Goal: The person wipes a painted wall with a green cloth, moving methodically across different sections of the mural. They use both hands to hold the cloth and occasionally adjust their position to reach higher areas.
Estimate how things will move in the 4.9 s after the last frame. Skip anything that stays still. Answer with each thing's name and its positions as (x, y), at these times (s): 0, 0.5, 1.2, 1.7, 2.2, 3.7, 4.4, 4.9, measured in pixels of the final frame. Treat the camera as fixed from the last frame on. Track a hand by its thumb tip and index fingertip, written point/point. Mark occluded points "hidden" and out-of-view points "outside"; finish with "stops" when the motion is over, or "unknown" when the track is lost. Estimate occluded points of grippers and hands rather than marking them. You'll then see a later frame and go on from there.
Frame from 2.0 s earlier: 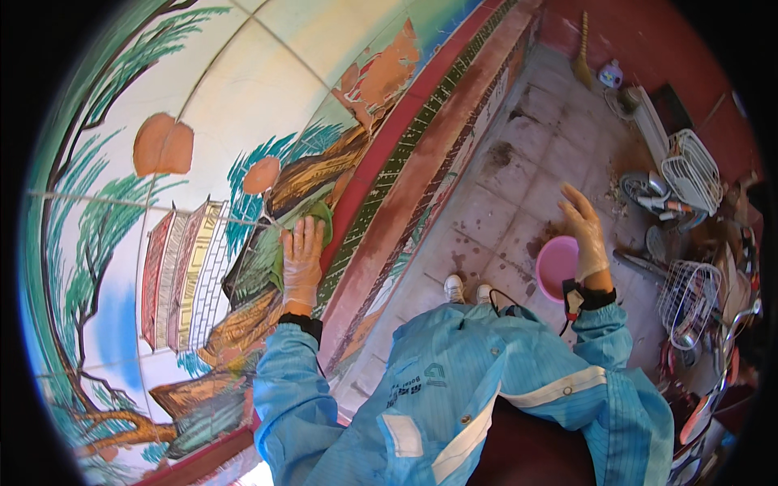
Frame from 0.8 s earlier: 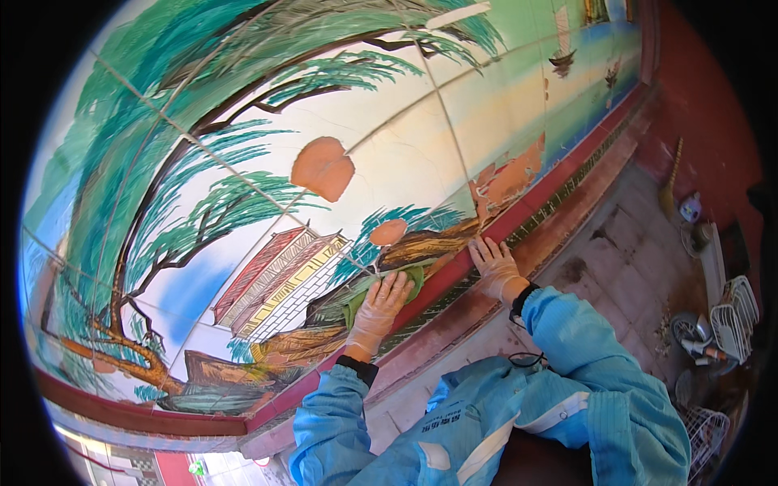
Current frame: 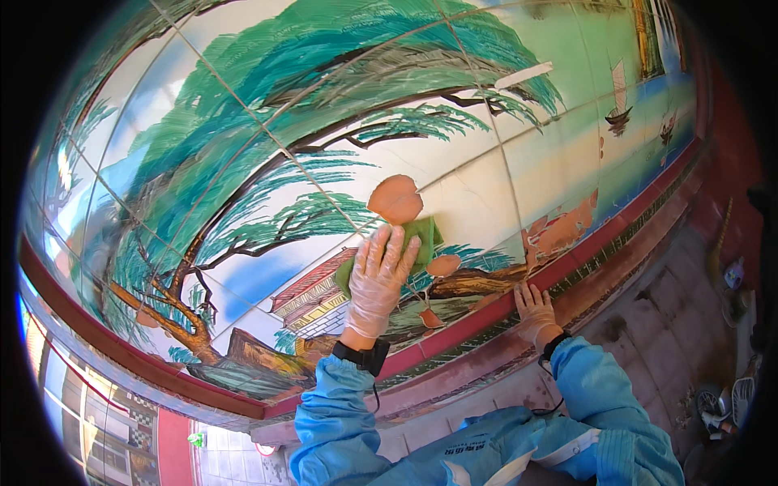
green cloth: (391, 252) (338, 189) (212, 88) (279, 61) (369, 102) (472, 253) (485, 271) (497, 281)
left hand: (395, 264)/(413, 239) (331, 203)/(347, 167) (224, 90)/(191, 69) (302, 59)/(283, 22) (379, 110)/(383, 59) (487, 265)/(504, 242) (498, 294)/(507, 267) (497, 296)/(515, 280)

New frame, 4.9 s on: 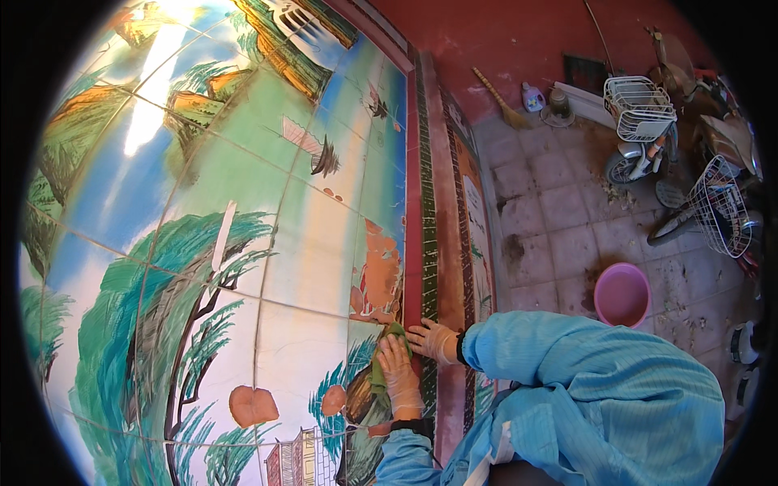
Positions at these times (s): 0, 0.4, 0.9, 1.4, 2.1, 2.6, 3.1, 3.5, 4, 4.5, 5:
green cloth: (390, 352) (390, 350) (337, 343) (178, 327) (89, 326) (137, 241) (229, 249) (296, 272) (363, 299) (366, 296) (389, 322)
left hand: (404, 359)/(399, 337) (405, 356)/(400, 334) (354, 342)/(348, 314) (181, 347)/(176, 301) (93, 320)/(72, 300) (144, 239)/(131, 213) (240, 253)/(233, 222) (305, 283)/(301, 250) (380, 305)/(372, 279) (384, 305)/(376, 283) (403, 331)/(404, 311)
right hand: (437, 359)/(409, 343) (436, 347)/(413, 335) (442, 339)/(413, 329) (438, 336)/(412, 328) (436, 339)/(413, 330) (442, 339)/(414, 329) (441, 339)/(414, 330) stops

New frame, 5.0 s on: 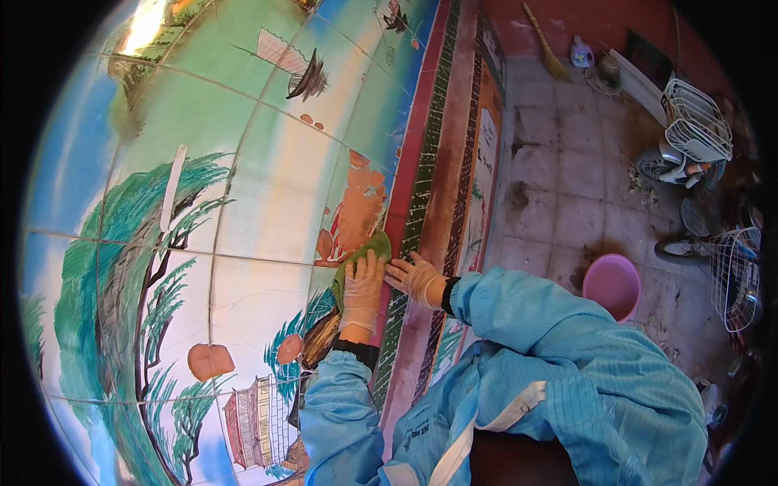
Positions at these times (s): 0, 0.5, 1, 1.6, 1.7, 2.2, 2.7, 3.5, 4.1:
green cloth: (362, 262) (365, 248) (327, 230) (91, 242) (74, 258) (93, 179) (171, 105) (63, 267) (86, 434)
left hand: (375, 275)/(380, 253) (378, 253)/(379, 244) (339, 233)/(343, 209) (103, 254)/(82, 223) (89, 260)/(65, 242) (107, 184)/(86, 158) (192, 110)/(181, 77) (78, 278)/(52, 261) (92, 427)/(82, 442)

